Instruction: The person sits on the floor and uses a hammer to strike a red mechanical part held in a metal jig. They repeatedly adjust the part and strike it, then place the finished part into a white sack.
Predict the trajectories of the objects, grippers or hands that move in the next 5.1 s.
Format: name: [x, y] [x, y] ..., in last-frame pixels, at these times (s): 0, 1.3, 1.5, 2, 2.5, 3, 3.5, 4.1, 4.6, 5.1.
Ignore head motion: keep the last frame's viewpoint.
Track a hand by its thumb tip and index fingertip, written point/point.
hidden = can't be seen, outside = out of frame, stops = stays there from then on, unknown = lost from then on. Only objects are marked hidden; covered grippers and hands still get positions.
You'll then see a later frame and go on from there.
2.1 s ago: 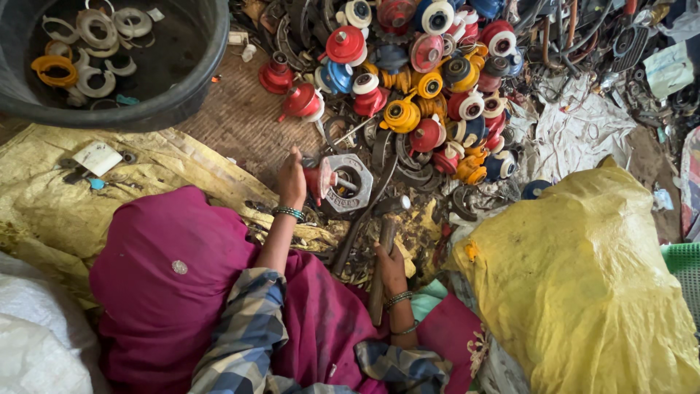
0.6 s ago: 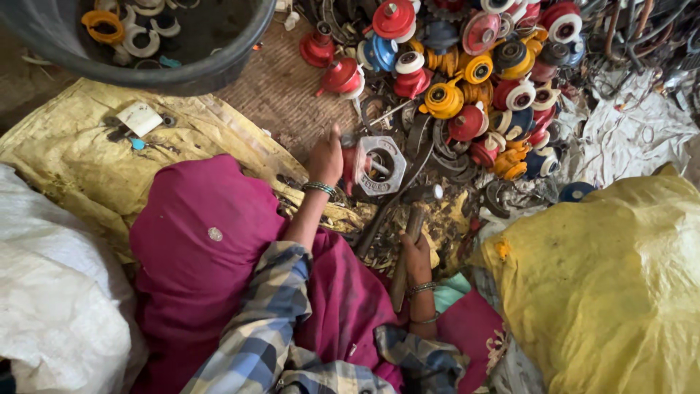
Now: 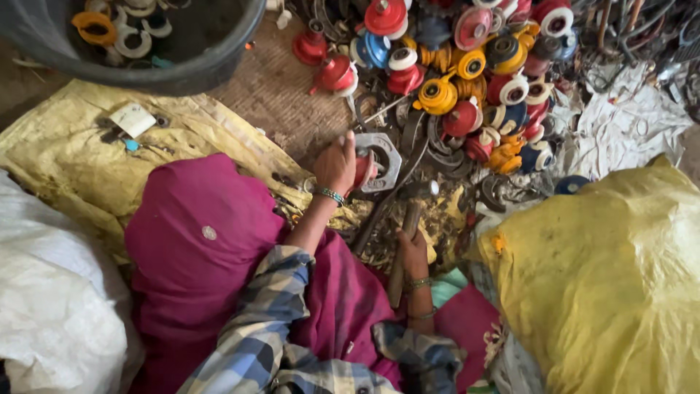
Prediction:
wooden-handled hammer: [408, 231] [582, 262] [498, 220] [589, 272] [454, 226] [401, 209] [602, 262] [597, 256] [438, 221] [417, 211]
left hand: [350, 131]/[348, 147] [362, 139]/[351, 150] [363, 139]/[353, 148] [363, 139]/[352, 147] [365, 136]/[352, 140] [367, 140]/[353, 142] [364, 137]/[351, 144] stops
right hand: [397, 224]/[398, 224] [503, 268]/[517, 248] [442, 226]/[455, 212] [537, 273]/[550, 254] [440, 239]/[447, 233] [405, 222]/[419, 208] [552, 262]/[562, 242] [534, 262]/[543, 244] [431, 232]/[433, 224] [414, 213]/[422, 202]

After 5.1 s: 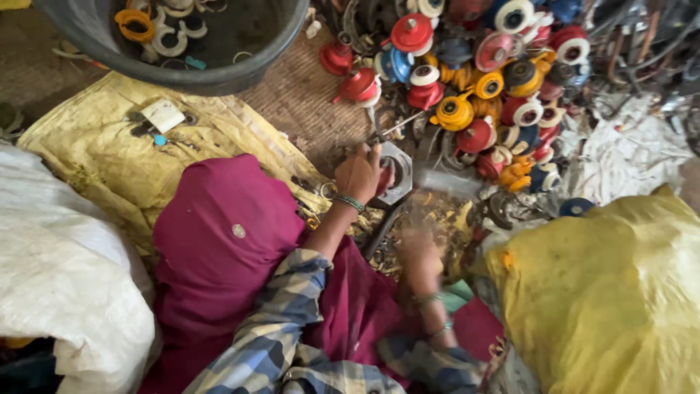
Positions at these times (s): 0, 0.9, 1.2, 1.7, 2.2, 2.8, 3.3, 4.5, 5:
wooden-handled hammer: [427, 224] [426, 234] [460, 239] [414, 248] [411, 242] [413, 243] [413, 246] [609, 301] [473, 241]
red gas regulator body: [384, 177] [369, 168] [373, 170] [362, 175] [371, 168] [371, 172] [373, 176] [382, 178] [380, 175]
left hand: [379, 145]/[367, 151] [372, 136]/[356, 140] [371, 142]/[361, 141] [364, 138]/[351, 150] [373, 150]/[361, 149] [370, 142]/[353, 150] [367, 143]/[357, 155] [375, 149]/[365, 158] [373, 145]/[365, 154]
right hand: [424, 226]/[431, 216] [421, 236]/[418, 237] [445, 242]/[445, 241] [410, 239]/[406, 243] [405, 236]/[404, 240] [405, 236]/[404, 240] [406, 239]/[407, 238] [588, 316]/[581, 277] [462, 259]/[456, 257]

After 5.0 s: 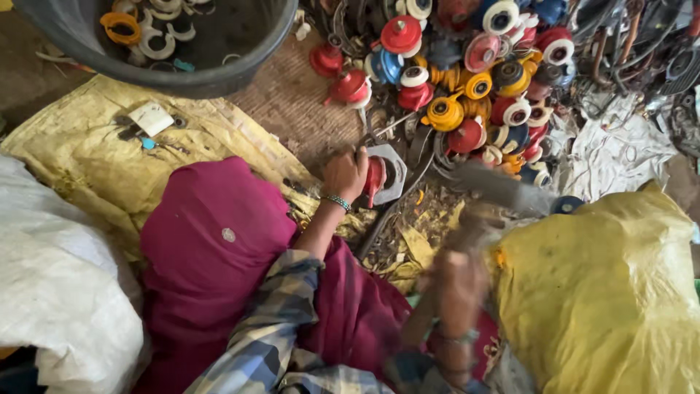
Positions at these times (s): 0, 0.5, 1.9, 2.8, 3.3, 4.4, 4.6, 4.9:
wooden-handled hammer: [465, 241] [410, 236] [405, 232] [434, 237] [465, 227] [407, 248] stops
red gas regulator body: [372, 176] [375, 176] [370, 173] [369, 175] [370, 176] [367, 167] [360, 176] [357, 173]
right hand: [455, 259]/[448, 257] [406, 236]/[407, 236] [410, 231]/[409, 230] [434, 244]/[426, 250] [440, 244]/[443, 226] [404, 236]/[397, 245] stops

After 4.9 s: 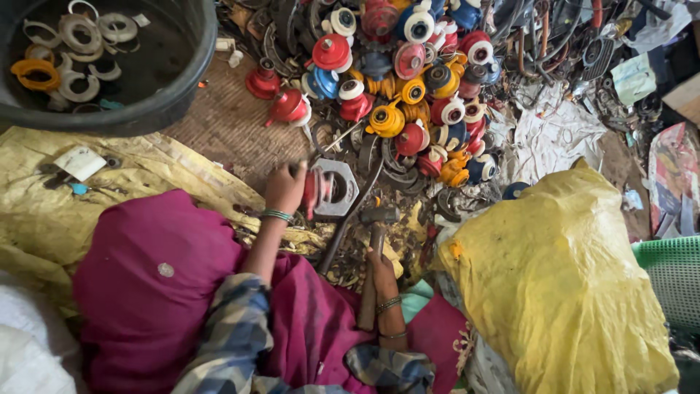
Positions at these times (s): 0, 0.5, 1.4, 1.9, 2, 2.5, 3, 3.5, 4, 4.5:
wooden-handled hammer: [374, 256] [374, 256] [373, 256] [387, 248] [405, 241] [395, 244] [349, 246] [436, 230] [362, 250] [359, 256]
left hand: [309, 155]/[306, 165] [312, 158]/[301, 169] [301, 152]/[300, 164] [312, 162]/[312, 163] [312, 164]/[311, 164] [314, 165]/[311, 161] [314, 167]/[308, 164] [310, 166]/[308, 164] [293, 158]/[294, 162] [286, 155]/[290, 170]
right hand: [370, 244]/[364, 254] [369, 243]/[365, 253] [370, 245]/[365, 252] [377, 259]/[385, 251] [384, 256]/[396, 248] [386, 256]/[392, 248] [344, 254]/[355, 245] [397, 247]/[404, 244] [362, 250]/[358, 254] [371, 232]/[394, 214]

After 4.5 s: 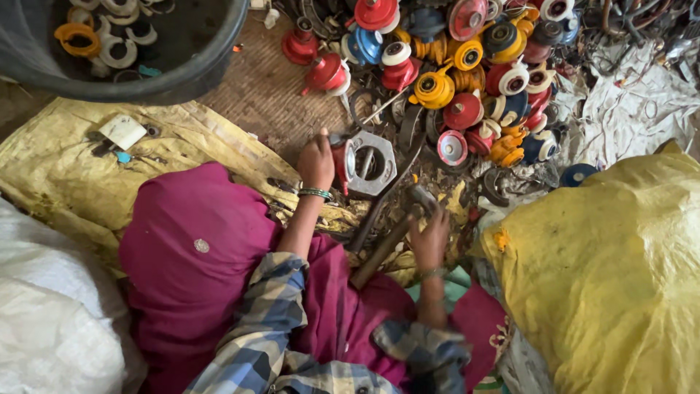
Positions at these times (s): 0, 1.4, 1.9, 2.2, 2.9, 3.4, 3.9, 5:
wooden-handled hammer: [395, 235] [392, 252] stops
red gas regulator body: [340, 163] [316, 169] [316, 169] [316, 169] [316, 169] [316, 169] [337, 167] [424, 202]
round red regulator cover: [452, 147] [447, 144] [439, 143] [397, 155] outside outside outside hidden
left hand: [324, 124]/[327, 140] [368, 191]/[366, 182] [388, 180]/[387, 146] [401, 159]/[397, 145] outside [396, 95]/[407, 68] [342, 192]/[337, 135] [405, 233]/[414, 207]
right hand: [409, 210]/[435, 192] [432, 163]/[444, 135] [439, 152]/[445, 141] [416, 156]/[416, 144] [414, 177]/[425, 158] [422, 201]/[427, 186] [404, 217]/[408, 201] [429, 210]/[416, 196]

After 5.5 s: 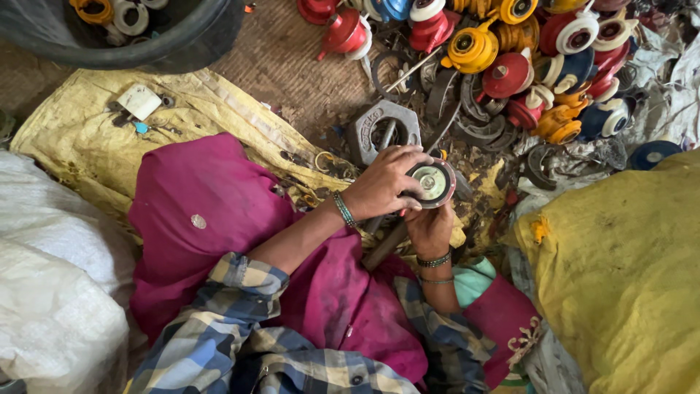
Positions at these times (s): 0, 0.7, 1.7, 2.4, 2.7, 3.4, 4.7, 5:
red gas regulator body: [430, 182] [431, 182] [415, 191] [412, 190] [412, 190] [410, 192] [423, 186] [425, 189]
left hand: [415, 212]/[420, 196] [423, 197]/[422, 180] [411, 183]/[429, 171] [415, 184]/[426, 173] [414, 184]/[429, 171] [414, 182]/[423, 175] stops
right hand: [448, 188]/[431, 172] [445, 188]/[431, 173] [434, 191]/[419, 178] [435, 187]/[418, 177] [437, 187]/[420, 176] [436, 189]/[417, 179] [455, 189]/[436, 170] [459, 188]/[437, 169]

